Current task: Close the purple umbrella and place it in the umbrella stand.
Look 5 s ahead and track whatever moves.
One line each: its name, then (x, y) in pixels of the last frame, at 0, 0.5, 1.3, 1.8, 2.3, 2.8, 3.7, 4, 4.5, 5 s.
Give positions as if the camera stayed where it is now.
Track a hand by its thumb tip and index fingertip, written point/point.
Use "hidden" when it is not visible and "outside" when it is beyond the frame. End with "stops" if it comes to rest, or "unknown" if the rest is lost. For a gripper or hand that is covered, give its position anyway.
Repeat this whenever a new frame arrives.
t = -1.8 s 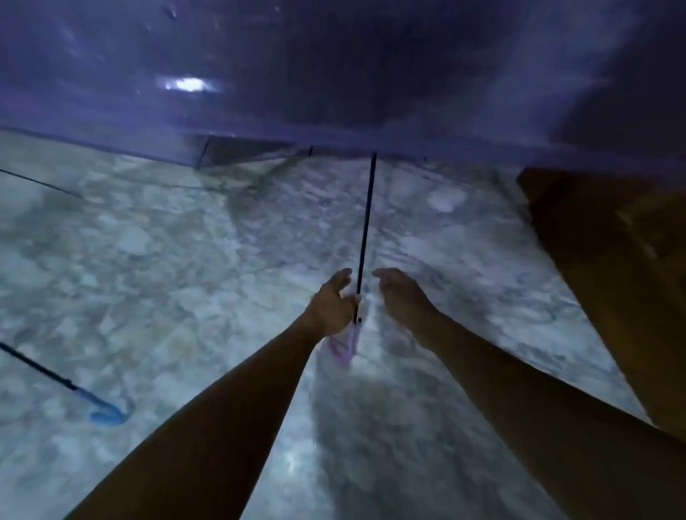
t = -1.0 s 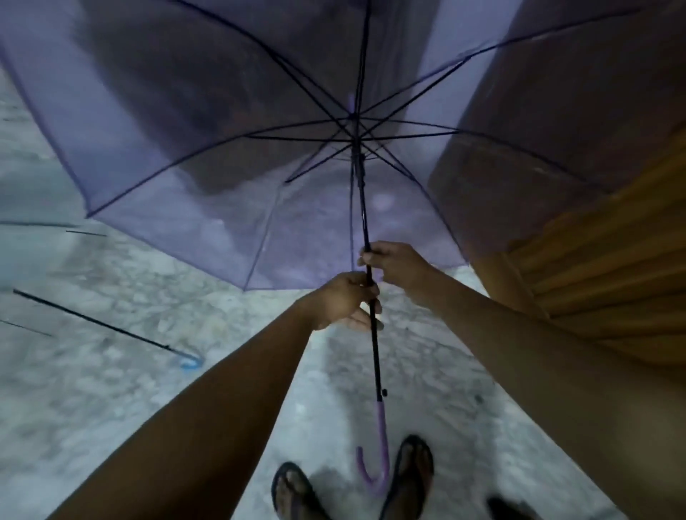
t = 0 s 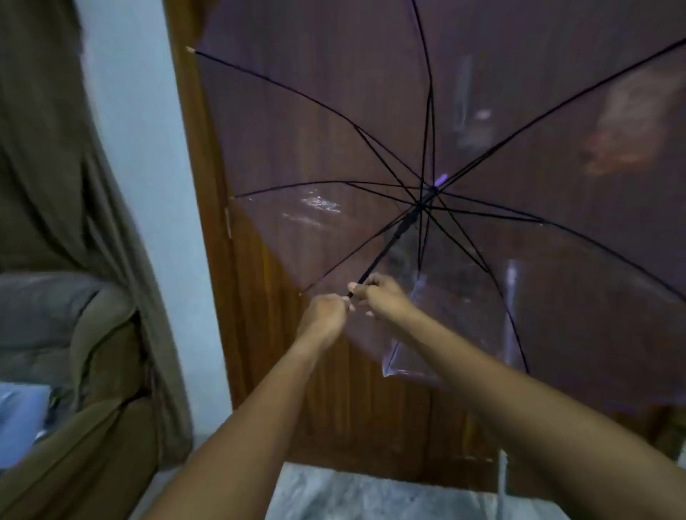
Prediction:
purple umbrella: (409, 220) outside outside outside outside outside outside outside outside outside
left hand: (345, 301)/(358, 314) (558, 280)/(577, 306) outside outside outside outside outside outside outside outside
right hand: (350, 284)/(362, 295) (640, 225)/(633, 218) outside outside outside outside outside outside outside outside

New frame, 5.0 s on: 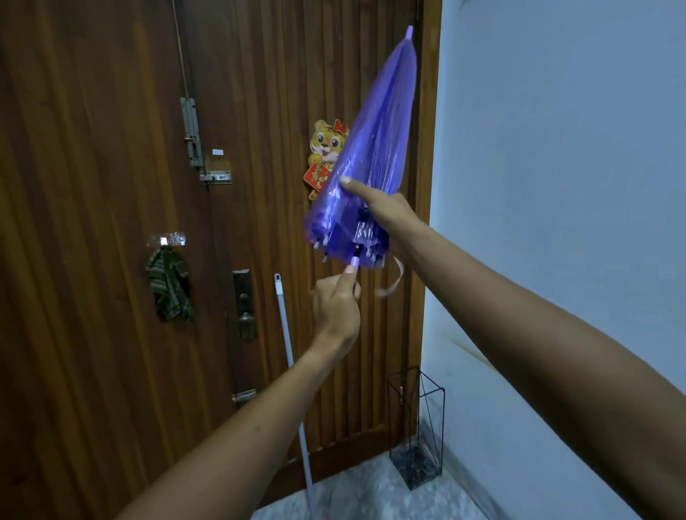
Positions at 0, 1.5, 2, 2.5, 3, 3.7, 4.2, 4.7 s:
purple umbrella: (370, 172) (271, 203) (250, 320) (263, 303) (240, 319) (247, 337) (271, 341) (320, 327)
left hand: (348, 260)/(356, 300) (325, 234)/(313, 266) (299, 302)/(293, 277) (289, 294)/(281, 272) (281, 299)/(273, 266) (282, 304)/(276, 297) (308, 305)/(317, 293) (340, 324)/(321, 297)
right hand: (341, 181)/(358, 189) (329, 288)/(323, 244) (323, 304)/(311, 253) (315, 259)/(319, 238) (315, 260)/(318, 253) (319, 270)/(322, 279) (316, 263)/(320, 268) (309, 273)/(328, 272)

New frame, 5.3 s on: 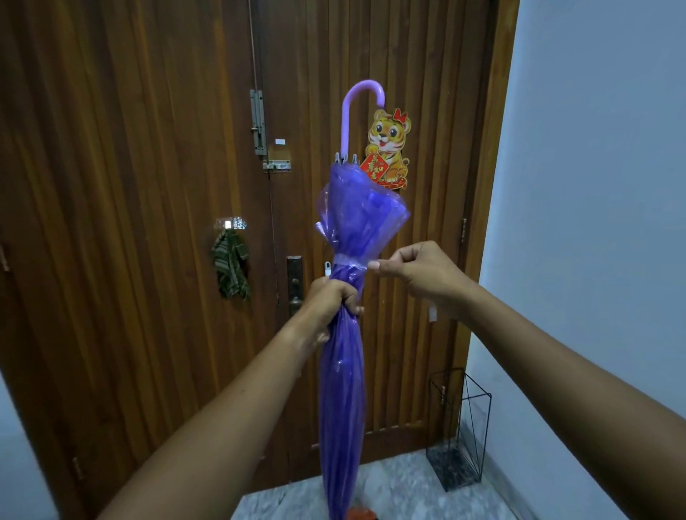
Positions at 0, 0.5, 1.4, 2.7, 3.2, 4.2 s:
purple umbrella: (343, 327) (353, 330) (354, 327) (343, 312) (372, 302) (347, 308)
left hand: (353, 314)/(350, 300) (372, 309)/(393, 314) (385, 307)/(398, 300) (375, 298)/(370, 290) (378, 297)/(389, 291) (366, 305)/(378, 301)
right hand: (369, 262)/(384, 278) (376, 268)/(375, 263) (393, 259)/(395, 269) (392, 253)/(395, 277) (382, 250)/(378, 263) (394, 258)/(390, 267)

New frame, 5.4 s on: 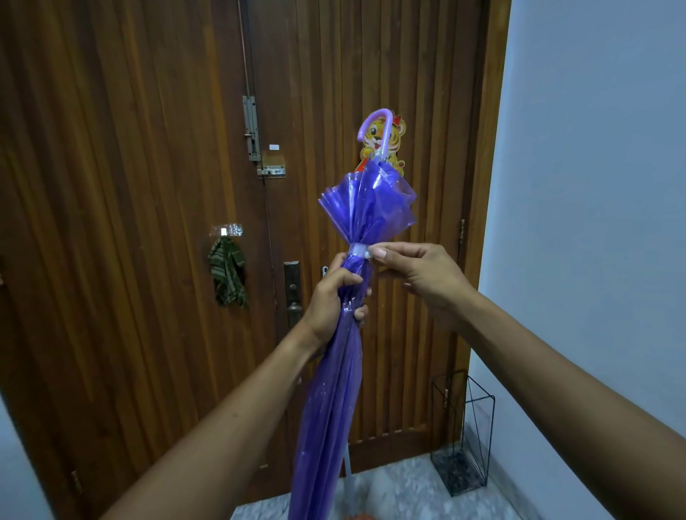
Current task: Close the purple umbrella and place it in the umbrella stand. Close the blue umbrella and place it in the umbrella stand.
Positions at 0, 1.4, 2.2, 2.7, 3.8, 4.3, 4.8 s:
purple umbrella: (344, 332) (409, 339) (465, 303) (466, 287) (465, 393) (461, 367) (460, 389)
left hand: (360, 280)/(371, 264) (418, 268)/(437, 275) (456, 280)/(460, 282) (466, 269)/(466, 267) (462, 371)/(461, 375) (434, 360)/(429, 363) (315, 382)/(304, 385)
right hand: (377, 251)/(368, 249) (437, 269)/(434, 272) (460, 283)/(470, 267) (466, 280)/(471, 267) (466, 376)/(472, 376) (451, 356)/(462, 356) (325, 376)/(321, 369)

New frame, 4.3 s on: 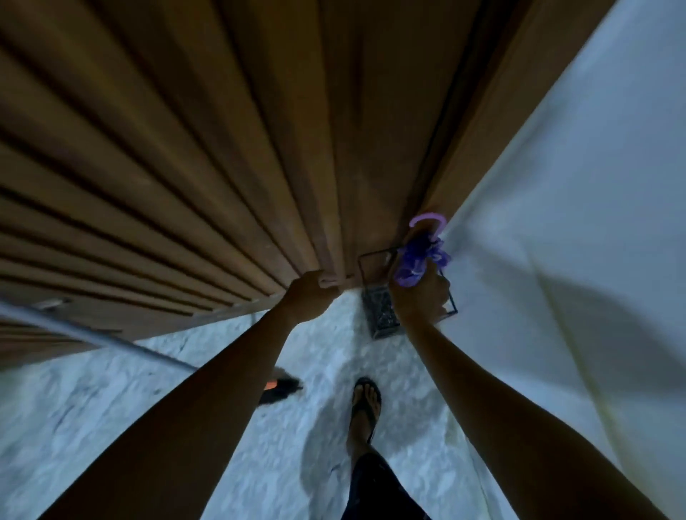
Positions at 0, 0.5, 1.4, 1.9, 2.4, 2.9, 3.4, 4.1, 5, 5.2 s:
purple umbrella: (416, 263) (386, 349) stops
left hand: (341, 292)/(335, 282) outside outside outside outside outside outside unknown
right hand: (388, 275)/(419, 264) outside outside outside outside outside outside unknown

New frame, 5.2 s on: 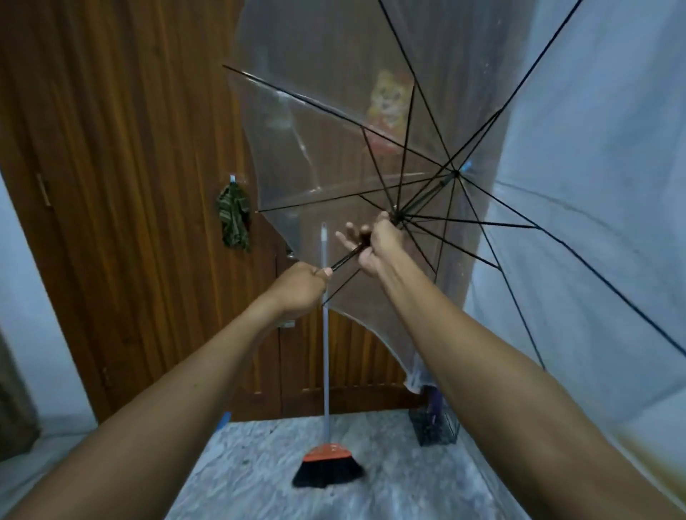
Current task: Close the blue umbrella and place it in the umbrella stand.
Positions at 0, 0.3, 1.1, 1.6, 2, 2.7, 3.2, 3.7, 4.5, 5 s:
clear blue umbrella: (405, 212) (408, 209) (363, 170) (353, 192) (365, 183) (343, 183) (264, 152) (284, 96) (233, 185) (199, 228)
left hand: (331, 266)/(316, 290) (357, 263)/(354, 283) (334, 274)/(319, 297) (329, 268)/(316, 291) (320, 272)/(311, 298) (312, 249)/(318, 277) (272, 224)/(277, 253) (296, 222)/(295, 260) (247, 234)/(290, 175) (254, 236)/(251, 231)
right hand: (380, 215)/(366, 223) (382, 221)/(374, 238) (389, 188)/(385, 193) (362, 218)/(351, 218) (379, 200)/(372, 207) (325, 224)/(309, 233) (327, 145)/(329, 170) (284, 130)/(323, 151) (320, 237)/(311, 226) (295, 273)/(293, 239)

